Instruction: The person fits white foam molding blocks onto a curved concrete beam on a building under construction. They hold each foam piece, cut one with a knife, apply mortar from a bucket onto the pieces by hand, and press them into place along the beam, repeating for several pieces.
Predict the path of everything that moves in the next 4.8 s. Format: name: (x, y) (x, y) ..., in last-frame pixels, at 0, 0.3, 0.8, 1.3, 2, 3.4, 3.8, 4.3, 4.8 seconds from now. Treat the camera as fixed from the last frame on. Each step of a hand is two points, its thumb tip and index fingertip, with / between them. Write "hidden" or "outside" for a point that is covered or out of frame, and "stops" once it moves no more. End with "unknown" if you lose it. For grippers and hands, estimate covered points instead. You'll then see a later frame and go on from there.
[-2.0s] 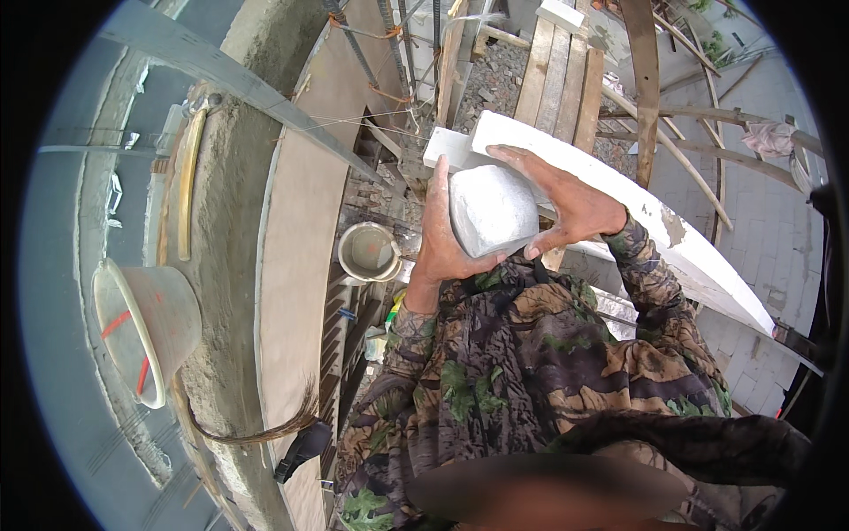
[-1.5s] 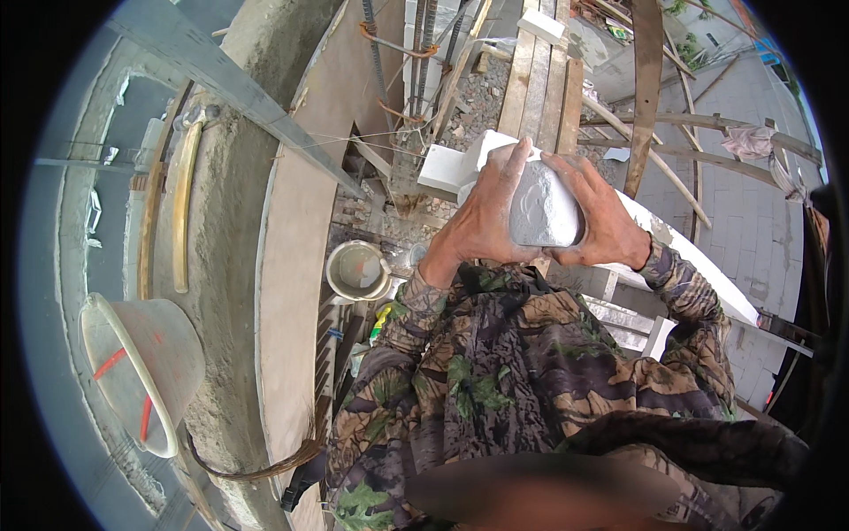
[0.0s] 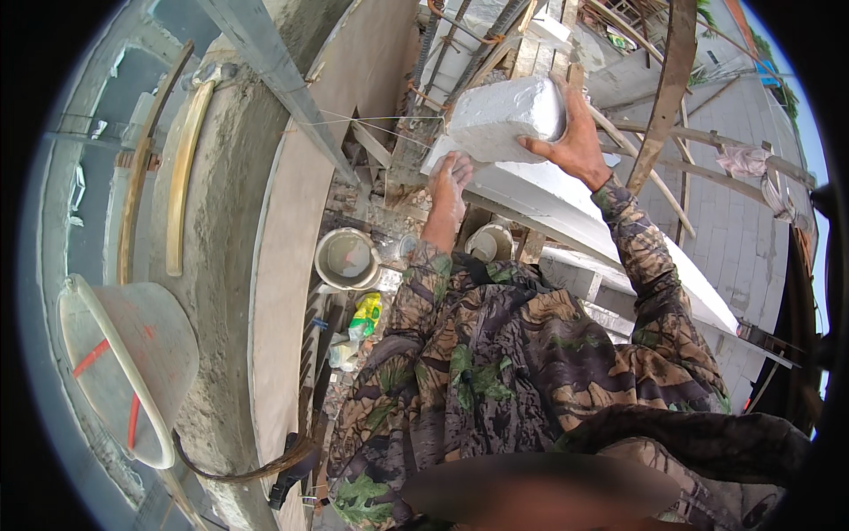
small white block: (505, 119) (487, 127) (461, 140) (463, 140) (497, 124) (570, 242) (575, 237) (573, 244) (630, 285)
left hand: (452, 153)/(456, 152) (450, 160)/(452, 161) (455, 168)/(457, 167) (460, 167)/(462, 166) (458, 161)/(461, 161) (554, 217)/(537, 204) (556, 222)/(553, 193) (571, 241)/(570, 199) (633, 287)/(636, 252)
right hand: (524, 139)/(553, 75) (504, 146)/(528, 78) (475, 163)/(488, 95) (476, 161)/(489, 96) (516, 141)/(547, 74) (589, 278)/(596, 271) (612, 273)/(601, 258) (597, 272)/(576, 265) (610, 328)/(591, 330)

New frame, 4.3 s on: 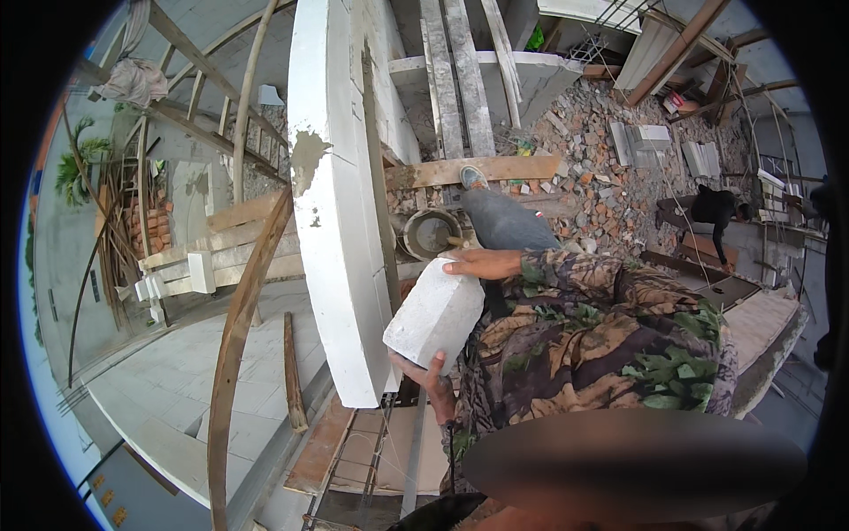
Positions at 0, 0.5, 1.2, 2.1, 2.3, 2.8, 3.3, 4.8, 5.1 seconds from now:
small white block: (434, 316) (426, 168) (448, 20) outside outside outside outside outside outside
left hand: (440, 352)/(393, 334) (432, 188)/(379, 187) (430, 21)/(420, 28) outside outside outside outside outside outside
right hand: (446, 268)/(443, 255) (483, 118)/(493, 125) (563, 172)/(566, 172) outside outside outside unknown

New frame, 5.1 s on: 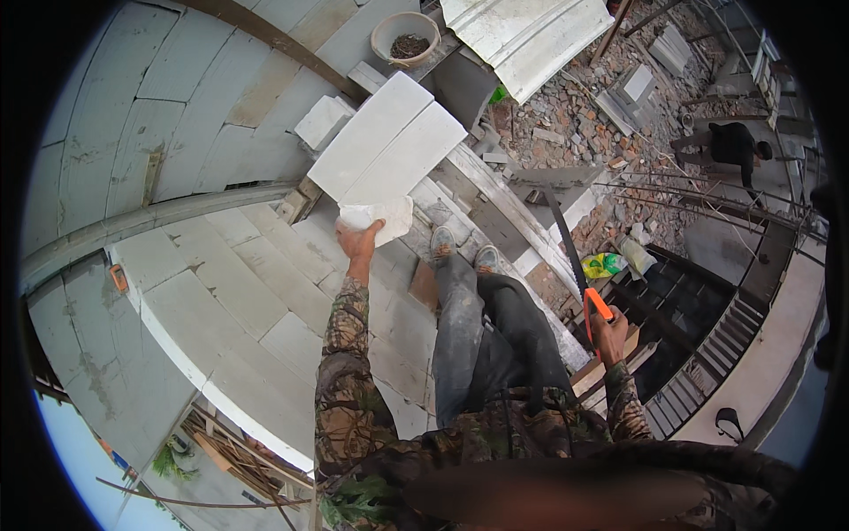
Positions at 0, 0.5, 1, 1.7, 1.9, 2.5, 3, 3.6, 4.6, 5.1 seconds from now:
small white block: (377, 219) (367, 160) (378, 170) (406, 156) (478, 153) (507, 161) (503, 172) stops
hand saw with orange handle: (577, 269) (540, 213) (506, 186) (524, 196) (536, 201) (527, 209) (529, 215) (536, 222) (529, 203) (530, 222)
left hand: (379, 223)/(341, 216) (382, 175)/(368, 157) (397, 181)/(370, 178) (404, 138)/(388, 129) (478, 143)/(460, 124) (510, 167)/(501, 138) (497, 180)/(505, 153) stops
right hand: (595, 316)/(597, 317) (568, 276)/(570, 277) (533, 232)/(535, 231) (530, 239)/(533, 239) (532, 246)/(534, 247) (519, 252)/(523, 252) (518, 258)/(528, 251) (528, 253)/(533, 245) (518, 245)/(522, 236) (521, 251)/(526, 243)

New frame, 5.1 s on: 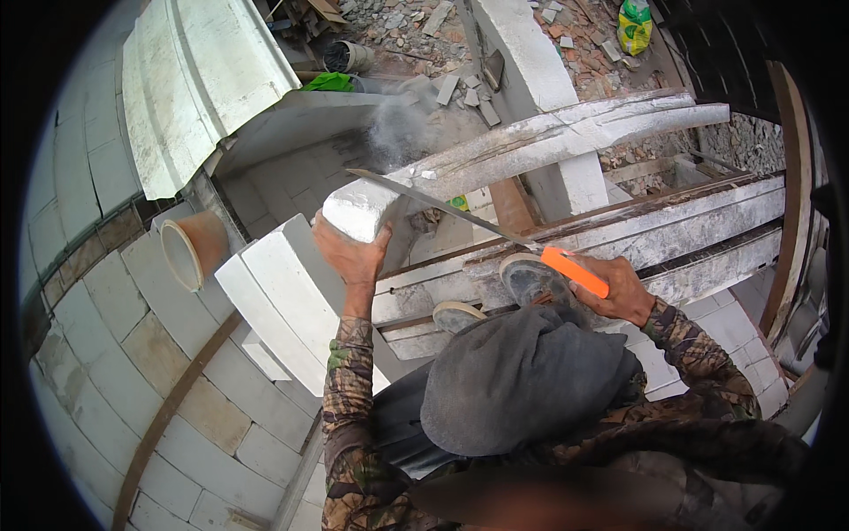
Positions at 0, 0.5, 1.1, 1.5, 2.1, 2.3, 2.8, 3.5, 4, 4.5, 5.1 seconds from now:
hand saw with orange handle: (488, 226) (427, 197) (480, 219) (462, 208) (484, 192) (484, 232) (439, 209) (454, 219) (404, 185) (441, 200) (452, 208)
right hand: (547, 271)/(540, 245) (520, 259)/(509, 233) (537, 263)/(530, 238) (528, 262)/(518, 231) (574, 255)/(570, 236) (582, 287)/(573, 259) (524, 262)/(514, 236) (529, 259)/(515, 231) (497, 234)/(487, 212) (534, 249)/(525, 225) (528, 252)/(517, 228)

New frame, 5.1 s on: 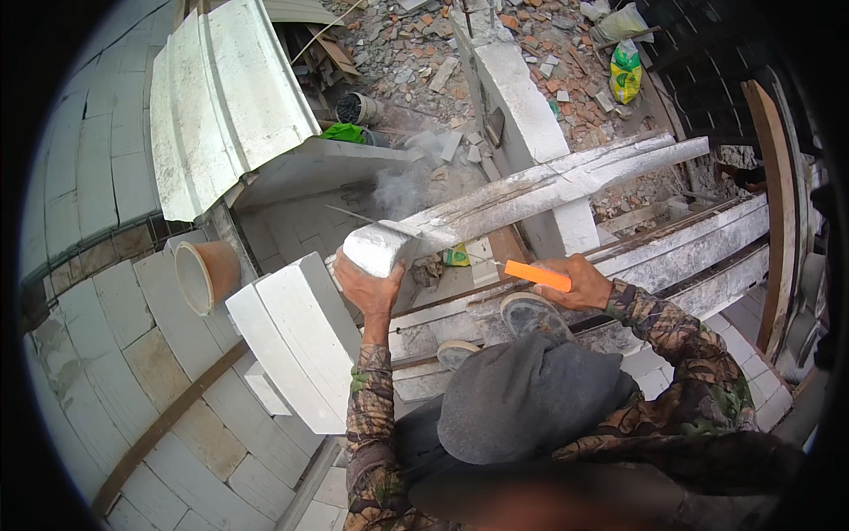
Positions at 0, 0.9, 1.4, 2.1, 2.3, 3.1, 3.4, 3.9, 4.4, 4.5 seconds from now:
small white block: (379, 248) (354, 242) (249, 381) (409, 435) (479, 376) hidden hidden hidden hidden hidden
hand saw with orange handle: (458, 251) (725, 351) hidden hidden hidden hidden hidden hidden hidden hidden
left hand: (399, 260)/(343, 244) (352, 251)/(303, 221) (251, 366)/(207, 308) (377, 466)/(261, 310) (532, 459)/(358, 288) unknown
right hand: (526, 287)/(516, 266) (725, 386)/(729, 380) unknown

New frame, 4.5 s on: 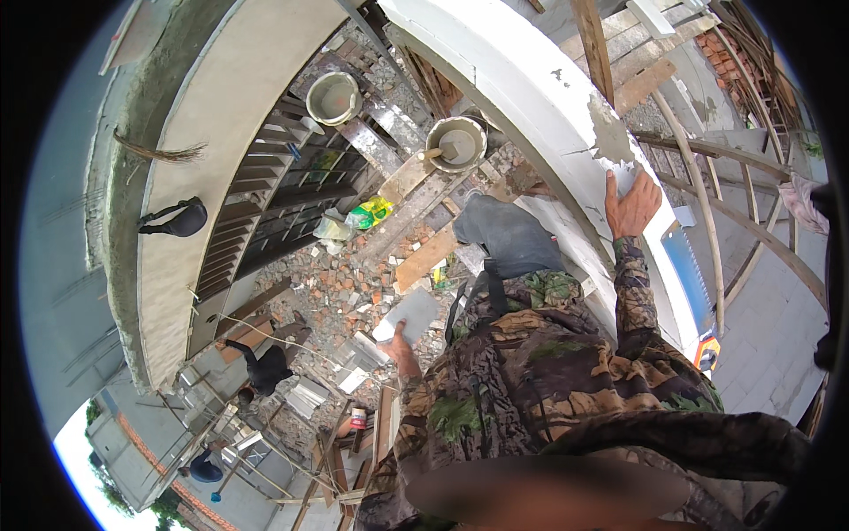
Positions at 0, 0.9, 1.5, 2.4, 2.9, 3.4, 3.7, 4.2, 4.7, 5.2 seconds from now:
small white block: (406, 319) (360, 134) (376, 2) outside outside outside outside outside outside outside
left hand: (400, 320)/(384, 335) (309, 163)/(326, 139) outside outside outside (359, 12)/(357, 11) (366, 11)/(367, 12) (387, 11)/(393, 11) outside/(404, 2) (401, 3)/(412, 14)
right hand: (610, 174)/(637, 166) (476, 110)/(491, 85) outside outside outside outside outside outside outside outside

